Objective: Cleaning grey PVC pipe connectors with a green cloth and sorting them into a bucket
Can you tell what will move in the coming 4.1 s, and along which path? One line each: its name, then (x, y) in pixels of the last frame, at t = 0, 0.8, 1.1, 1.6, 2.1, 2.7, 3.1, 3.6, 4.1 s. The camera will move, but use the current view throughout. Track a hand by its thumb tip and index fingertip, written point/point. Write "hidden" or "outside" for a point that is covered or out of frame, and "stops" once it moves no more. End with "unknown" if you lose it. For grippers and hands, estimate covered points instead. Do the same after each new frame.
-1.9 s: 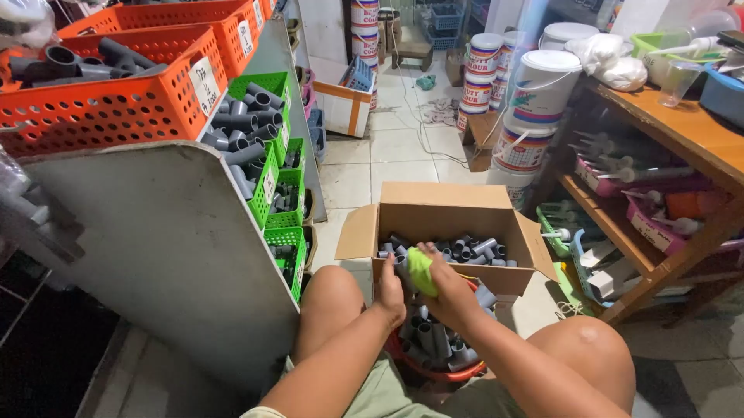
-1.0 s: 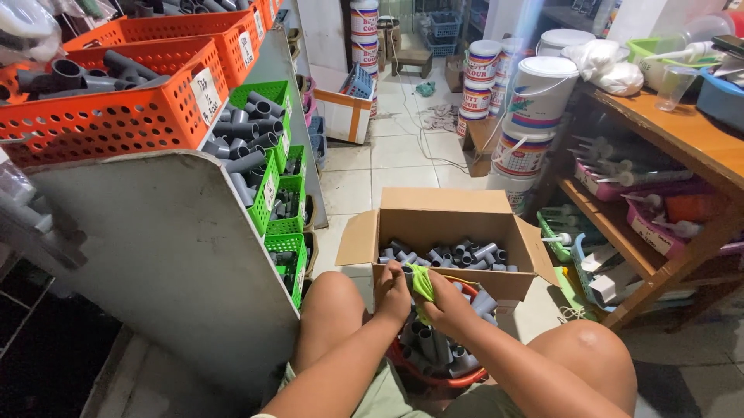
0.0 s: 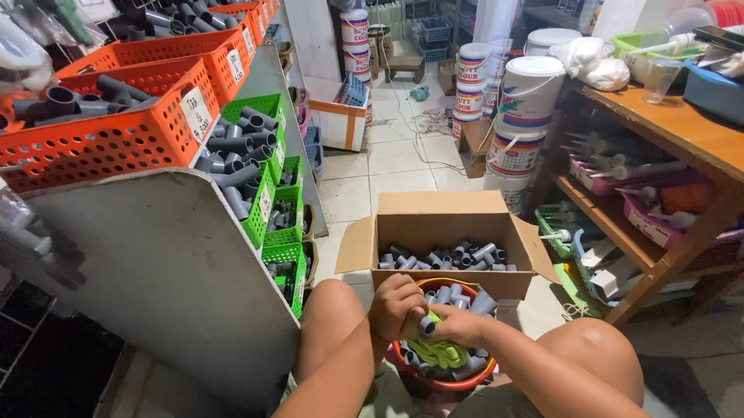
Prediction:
green cloth: (439, 348) (416, 305) (414, 301) (423, 288) (420, 290) (432, 310) (437, 282) (443, 276) (450, 290)
grey PVC tee connector: (425, 325) (401, 287) (402, 286) (408, 279) (404, 279) (412, 285) (416, 279) (421, 270) (423, 278)
left hand: (422, 312)/(424, 311) (375, 264)/(395, 284) (376, 268)/(399, 281) (394, 263)/(397, 270) (385, 262)/(392, 269) (394, 285)/(409, 279) (403, 275)/(418, 276) (426, 283)/(419, 253) (429, 279)/(427, 263)
right hand: (428, 340)/(415, 325) (414, 320)/(401, 299) (424, 317)/(416, 297) (422, 302)/(424, 285) (414, 303)/(419, 283) (416, 304)/(417, 288) (424, 293)/(430, 278) (436, 292)/(443, 273) (432, 295)/(435, 279)

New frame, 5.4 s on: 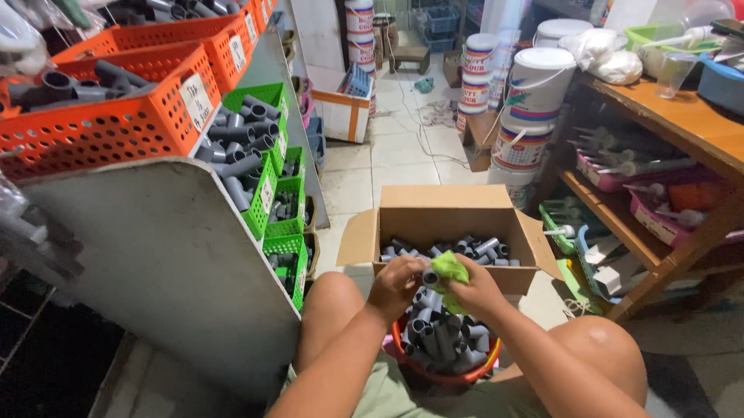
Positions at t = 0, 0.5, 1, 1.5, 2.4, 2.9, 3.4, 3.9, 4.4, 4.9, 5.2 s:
green cloth: (450, 275) (442, 272) (442, 267) (456, 299) (457, 285) (459, 289) (458, 275) (457, 292) (453, 275) (456, 292) (459, 291)
left hand: (427, 274)/(428, 271) (430, 280)/(423, 263) (421, 260)/(423, 271) (431, 277)/(433, 265) stops
right hand: (440, 281)/(439, 260) (439, 277)/(442, 274) (437, 279)/(446, 270) (436, 278)/(440, 279) (442, 285)/(445, 272) (446, 283)/(447, 274) (447, 284)/(442, 261) (445, 281)/(442, 264) (445, 280)/(439, 256) (448, 279)/(442, 267) (446, 283)/(439, 267)

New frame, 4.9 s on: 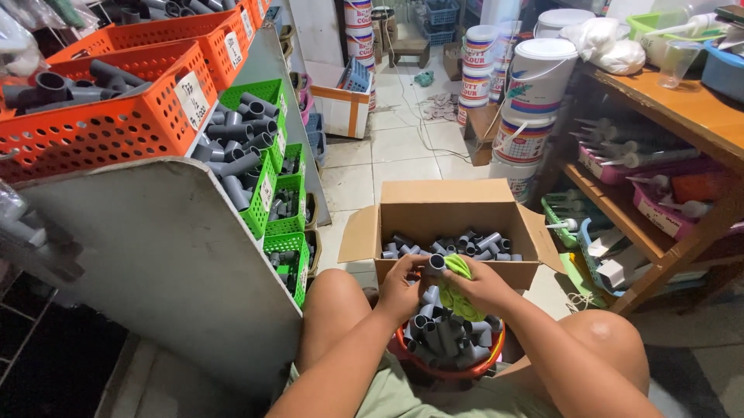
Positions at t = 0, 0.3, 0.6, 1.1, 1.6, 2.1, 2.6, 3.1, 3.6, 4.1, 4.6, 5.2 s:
green cloth: (458, 288) (461, 287) (456, 280) (440, 274) (466, 297) (443, 268) (456, 286) (461, 292) (513, 243) (499, 247) (512, 240) (530, 239)
grey PVC tee connector: (435, 266) (434, 266) (432, 268) (423, 266) (433, 281) (425, 263) (433, 263) (435, 274) (427, 262) (443, 288) (445, 281) (445, 281)
left hand: (435, 273)/(432, 259) (437, 276)/(434, 261) (437, 276)/(432, 261) (424, 258)/(429, 262) (441, 282)/(446, 270) (428, 262)/(431, 271) (437, 277)/(435, 258) (442, 279)/(438, 264) (431, 272)/(416, 259) (433, 290)/(436, 272) (430, 265)/(426, 253) (413, 247)/(416, 243)
right hand: (450, 275)/(444, 263) (448, 279)/(441, 264) (442, 279)/(442, 258) (439, 285)/(444, 278) (448, 272)/(445, 271) (443, 274)/(444, 272) (446, 270)/(443, 259) (447, 265)/(443, 262) (521, 215)/(521, 218) (508, 221)/(509, 225) (524, 214)/(524, 216) (549, 211)/(536, 210)

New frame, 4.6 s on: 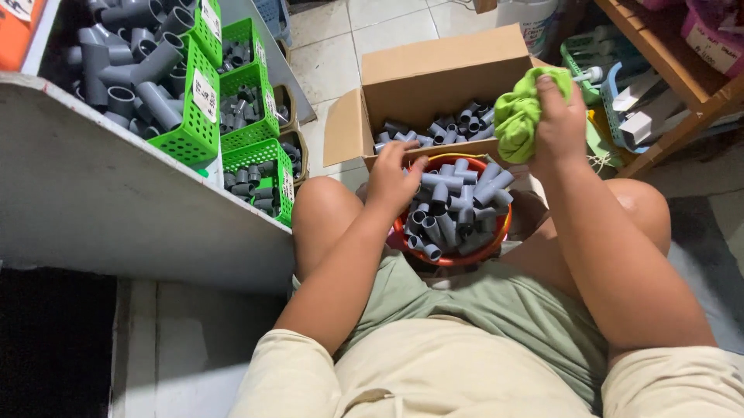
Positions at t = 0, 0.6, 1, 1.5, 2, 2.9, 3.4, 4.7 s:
green cloth: (523, 114) (546, 109) (553, 116) (517, 103) (460, 160) (427, 156) (432, 151) (418, 158)
grey PVC tee connector: hidden hidden hidden (416, 83) (441, 139) (417, 172) (420, 170) (407, 151)
left hand: (424, 158)/(419, 144) (407, 135)/(410, 129) (399, 136)/(400, 133) (418, 81)/(409, 72) (436, 148)/(440, 131) (410, 144)/(437, 138) (414, 145)/(434, 143) (392, 140)/(423, 144)
right hand: (542, 75)/(541, 78) (576, 65)/(558, 67) (579, 71)/(549, 78) (516, 79)/(525, 75) (453, 156)/(445, 132) (435, 179)/(421, 164) (436, 172)/(435, 165) (430, 179)/(429, 169)

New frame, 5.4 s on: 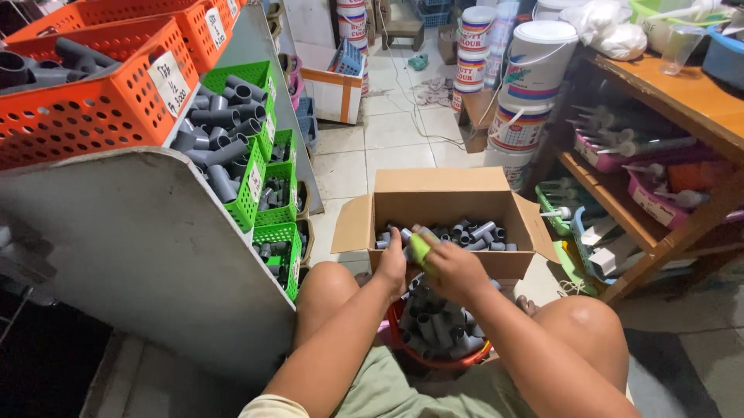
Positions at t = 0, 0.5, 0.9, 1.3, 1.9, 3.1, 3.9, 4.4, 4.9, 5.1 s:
green cloth: (421, 251) (426, 251) (423, 259) (416, 264) (419, 260) (430, 250) (456, 236) (450, 238) (451, 248) (415, 261)
left hand: (395, 228)/(418, 236) (408, 226)/(422, 241) (400, 228)/(409, 243) (409, 236)/(422, 249) (401, 231)/(425, 242) (393, 230)/(424, 228) (381, 224)/(415, 227) (395, 231)/(425, 234) (393, 232)/(425, 235) (398, 236)/(431, 244)
right hand: (429, 270)/(429, 261) (434, 277)/(431, 266) (432, 278)/(431, 268) (426, 281)/(425, 267) (427, 279)/(429, 265) (431, 277)/(432, 259) (452, 252)/(461, 244) (440, 250)/(455, 247) (451, 249)/(455, 241) (409, 281)/(417, 269)

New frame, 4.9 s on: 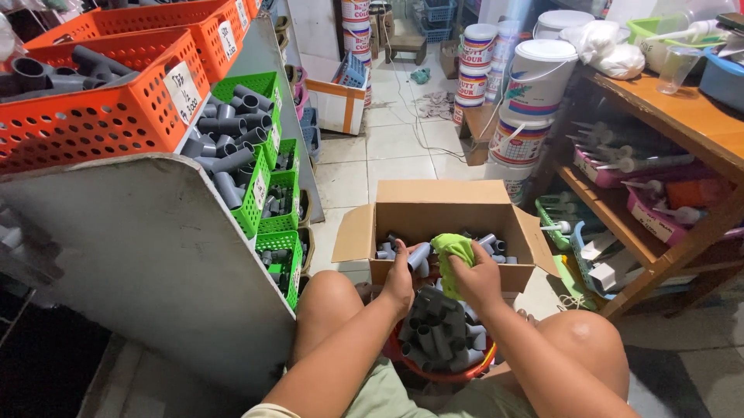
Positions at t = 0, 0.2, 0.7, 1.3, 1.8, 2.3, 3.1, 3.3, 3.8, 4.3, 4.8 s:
green cloth: (452, 258) (416, 270) (425, 260) (411, 271) (414, 276) (432, 257) (432, 261) (410, 279) (418, 267) (416, 276) (418, 264)
grey PVC tee connector: (418, 258) (417, 261) (412, 269) hidden hidden (417, 267) (413, 268) (411, 268) (408, 270) stops
left hand: (395, 241)/(425, 245) (399, 245)/(432, 254) (403, 244)/(433, 251) (407, 247)/(438, 249) (394, 244)/(432, 251) (390, 242)/(426, 245) (383, 244)/(427, 249) (377, 244)/(423, 256) (382, 245)/(426, 245) (384, 242)/(421, 258) (378, 244)/(419, 249)
right hand: (452, 259)/(455, 251) (410, 290)/(418, 279) (425, 278)/(424, 267) (410, 293)/(412, 282) (411, 291)/(411, 279) (429, 272)/(433, 258) (431, 277)/(431, 261) (414, 302)/(400, 277) (431, 284)/(423, 273) (424, 302)/(412, 277) (429, 289)/(416, 264)

